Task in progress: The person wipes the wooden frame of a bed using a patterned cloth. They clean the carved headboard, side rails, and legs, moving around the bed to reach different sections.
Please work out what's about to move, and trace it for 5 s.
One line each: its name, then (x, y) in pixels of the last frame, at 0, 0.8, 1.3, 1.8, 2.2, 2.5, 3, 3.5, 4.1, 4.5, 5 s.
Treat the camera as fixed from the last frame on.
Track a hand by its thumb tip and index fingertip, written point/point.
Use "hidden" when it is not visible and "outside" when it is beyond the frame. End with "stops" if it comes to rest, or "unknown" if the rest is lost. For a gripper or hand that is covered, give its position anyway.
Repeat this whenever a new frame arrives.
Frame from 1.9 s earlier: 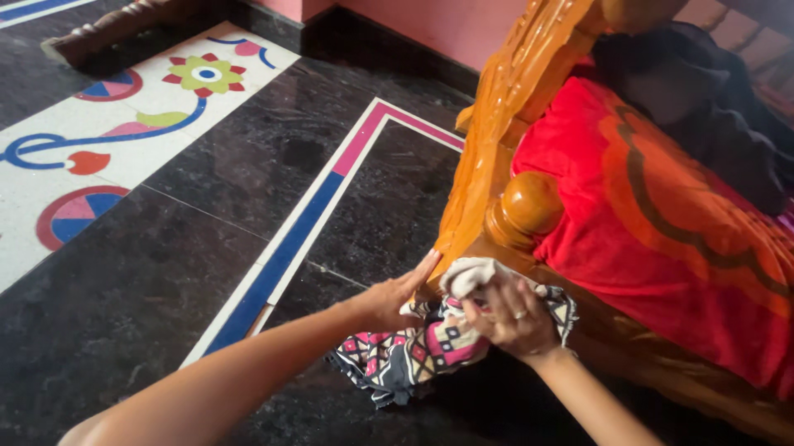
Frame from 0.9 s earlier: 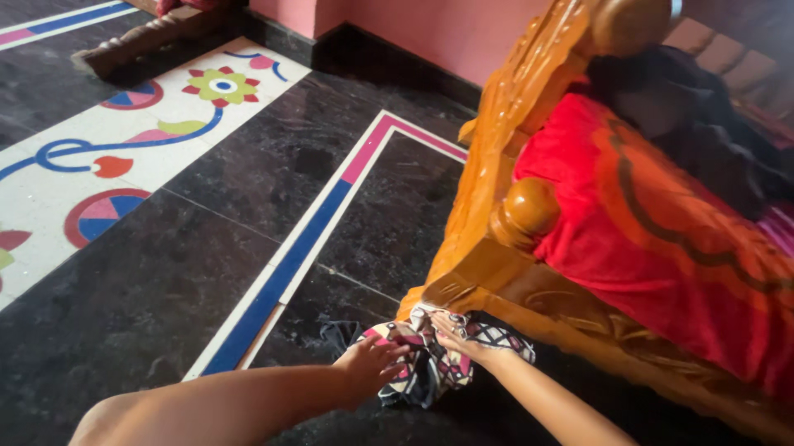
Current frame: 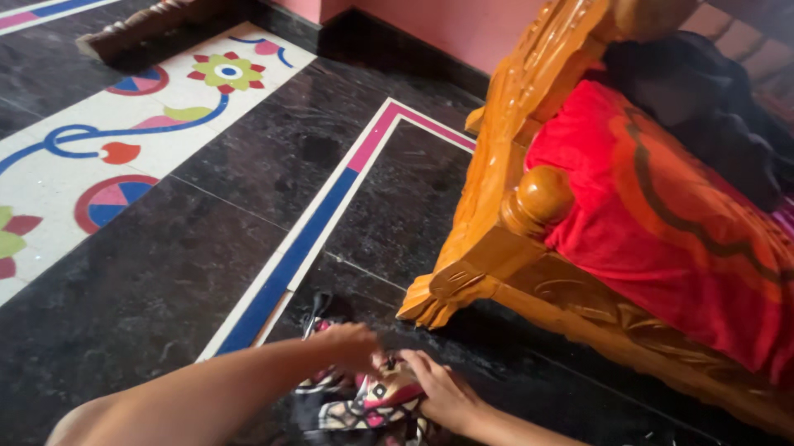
patterned black, white and pink cloth: (370, 396) (407, 360) (424, 331) (391, 361) (394, 363) (386, 362) (393, 364) (387, 361) (382, 357) (370, 356) (377, 360)
left hand: (383, 389)/(382, 365) (360, 382)/(368, 372) (401, 368)/(430, 353) (400, 360)/(401, 354) (370, 368)/(375, 351) (357, 370)/(360, 359) (380, 336)/(383, 326) (368, 341)/(370, 325) (343, 327)/(334, 274) (320, 335)/(350, 285) (322, 332)/(354, 282)
right hand: (419, 399)/(404, 353) (465, 313)/(468, 308) (452, 301)/(450, 281) (436, 324)/(415, 306) (409, 319)/(412, 312) (407, 314)/(404, 288) (390, 322)/(389, 312) (415, 312)/(418, 304) (413, 316)/(399, 301) (407, 306)/(411, 292) (383, 315)/(389, 304)

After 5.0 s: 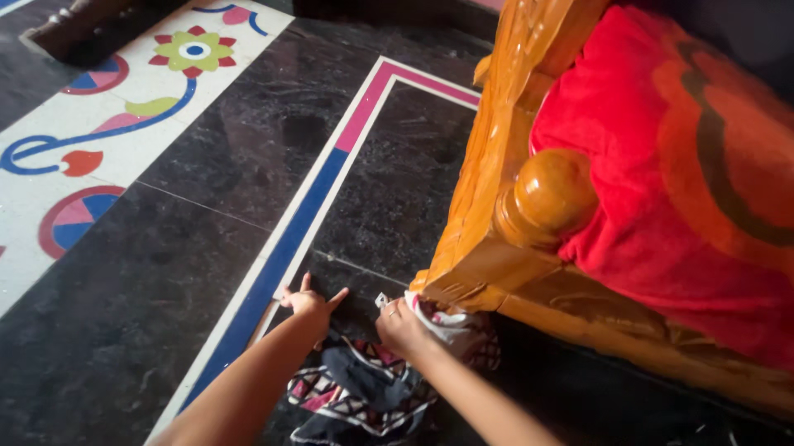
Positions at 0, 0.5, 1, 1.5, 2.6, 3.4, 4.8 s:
patterned black, white and pink cloth: (378, 374) (379, 380) (371, 378) (377, 371) (386, 384) (396, 379) (412, 378)
left hand: (315, 350)/(347, 287) (323, 335)/(350, 292) (337, 307)/(350, 288) (343, 297)/(332, 290) (316, 318)/(330, 296) (317, 322)/(339, 298) (308, 382)/(336, 329)
right hand: (383, 323)/(388, 310) (405, 319)/(407, 299) (401, 289)/(412, 276) (408, 275)/(419, 263) (429, 363)/(418, 346) (441, 334)/(430, 313) (449, 330)/(448, 316)

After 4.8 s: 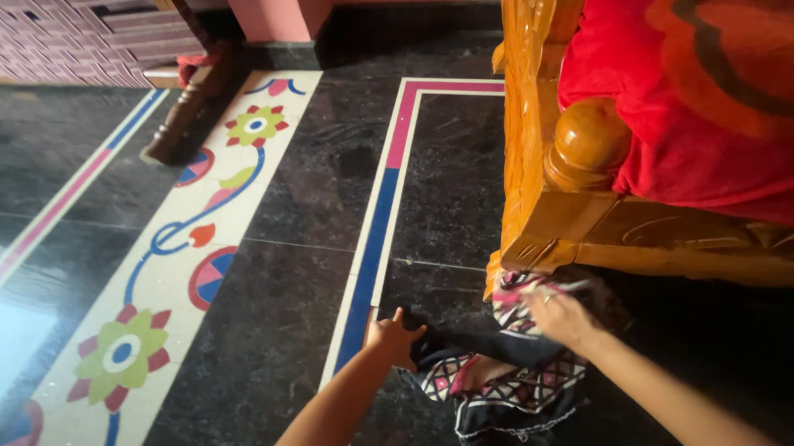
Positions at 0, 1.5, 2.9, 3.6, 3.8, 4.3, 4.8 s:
patterned black, white and pink cloth: (509, 357) (526, 324) (515, 353) (505, 361) (495, 362) (502, 357) (499, 364)
left hand: (413, 378)/(425, 327) (418, 363)/(429, 340) (428, 374)/(426, 372) (422, 378)/(420, 372) (426, 348)/(427, 340) (438, 355)/(456, 307) (455, 341)/(449, 333)
right hand: (533, 303)/(528, 290) (534, 319)/(518, 291) (523, 315)/(522, 303) (522, 317)/(520, 312) (516, 315)/(511, 306) (529, 319)/(520, 308) (499, 318)/(502, 320)

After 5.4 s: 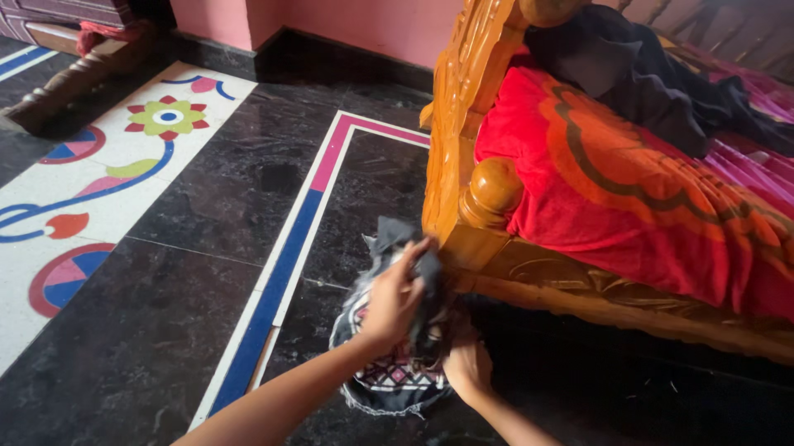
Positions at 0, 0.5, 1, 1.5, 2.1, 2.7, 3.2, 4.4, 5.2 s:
patterned black, white and pink cloth: (399, 334) (412, 336) (409, 341) (410, 340) (418, 335) (404, 331) (408, 337) (403, 345) (410, 364)
left hand: (418, 279)/(422, 241) (443, 277)/(428, 226) (443, 276)/(428, 225) (422, 276)/(437, 234) (446, 237)/(441, 193) (440, 258)/(437, 212) (427, 257)/(436, 229) (422, 285)/(412, 241) (400, 313)/(400, 301)
right hand: (444, 337)/(451, 326) (448, 308)/(456, 296) (448, 302)/(456, 291) (459, 302)/(462, 297) (433, 264)/(449, 262) (435, 282)/(454, 284) (433, 287)/(452, 282) (439, 306)/(452, 301) (427, 323)/(435, 306)

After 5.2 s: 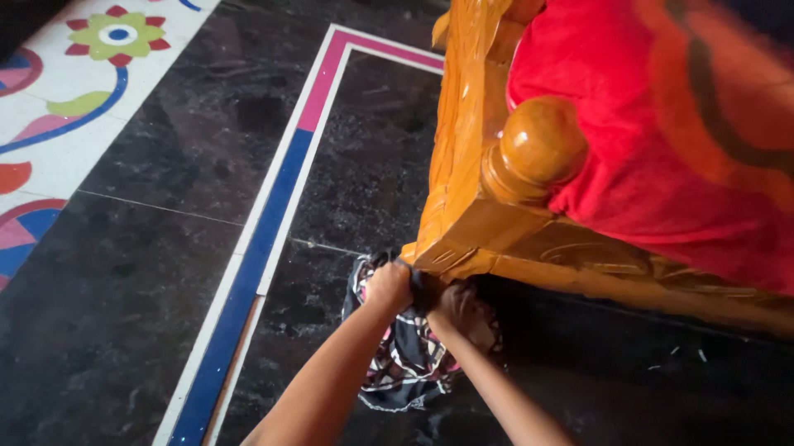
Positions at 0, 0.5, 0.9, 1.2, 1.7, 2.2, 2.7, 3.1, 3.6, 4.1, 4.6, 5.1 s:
patterned black, white and pink cloth: (412, 341) (403, 381) (427, 340) (420, 335) (414, 314) (408, 327) (405, 360) (438, 333) (450, 314) (445, 318) (407, 322) (414, 306)
left hand: (401, 285)/(400, 271) (394, 308)/(377, 241) (463, 253)/(439, 188) (459, 236)/(445, 181) (446, 240)/(438, 184) (417, 262)/(426, 228) (382, 295)/(381, 291) (466, 184)/(472, 154) (501, 194)/(504, 150) (486, 166)/(494, 141) (388, 184)/(390, 181) (388, 170)/(391, 166)
right hand: (430, 295)/(440, 276) (417, 328)/(427, 320) (488, 284)/(493, 275) (417, 306)/(431, 258) (417, 276)/(412, 270) (399, 290)/(391, 278) (403, 318)/(385, 287) (480, 230)/(475, 199) (480, 206)/(497, 194) (473, 203)/(487, 172) (415, 169)/(417, 178) (393, 199)/(394, 200)

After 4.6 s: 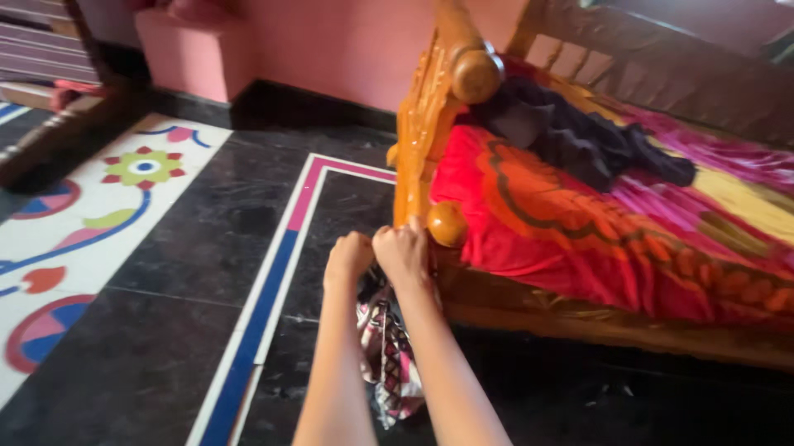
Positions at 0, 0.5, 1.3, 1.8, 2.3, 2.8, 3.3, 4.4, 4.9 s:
patterned black, white and pink cloth: (387, 341) (393, 335) (400, 299) (398, 273) (404, 281) (412, 297) (393, 291) (412, 317) (419, 335)
left hand: (372, 242)/(374, 242) (372, 234)/(375, 232) (356, 225)/(358, 226) (364, 235)/(366, 235) (384, 199)/(379, 201) (397, 192)/(386, 199) (387, 208)/(379, 214) (435, 179)/(435, 196) (396, 182)/(392, 211)
right hand: (390, 230)/(391, 237) (376, 256)/(377, 257) (431, 197)/(448, 183) (432, 178)/(449, 168) (417, 218)/(431, 192) (422, 258)/(425, 230) (398, 209)/(404, 217) (413, 250)/(418, 230) (456, 286)/(463, 265)

